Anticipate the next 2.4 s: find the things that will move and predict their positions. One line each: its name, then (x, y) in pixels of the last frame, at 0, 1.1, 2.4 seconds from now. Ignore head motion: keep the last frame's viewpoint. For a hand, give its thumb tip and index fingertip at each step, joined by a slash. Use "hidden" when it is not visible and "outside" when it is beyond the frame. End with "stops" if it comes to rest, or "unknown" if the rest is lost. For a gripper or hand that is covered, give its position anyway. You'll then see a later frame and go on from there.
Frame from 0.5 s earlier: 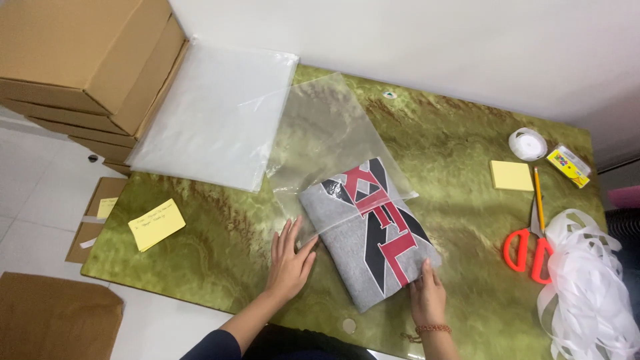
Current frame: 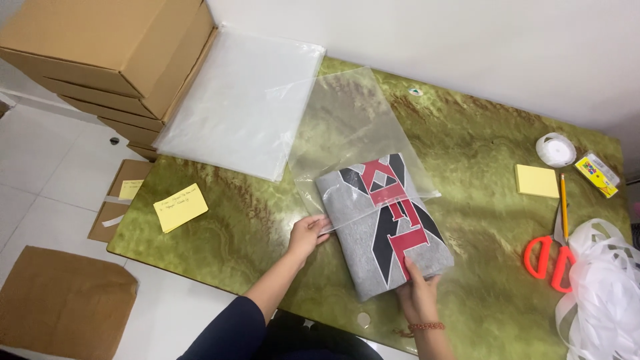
folded gray shirt with red and black logo: (384, 226) (346, 146) (339, 123)
left hand: (322, 222)/(326, 216) (314, 218)/(317, 215) (296, 230)/(296, 232)
right hand: (408, 259)/(424, 252) (361, 181)/(358, 189) (421, 211)/(416, 206)

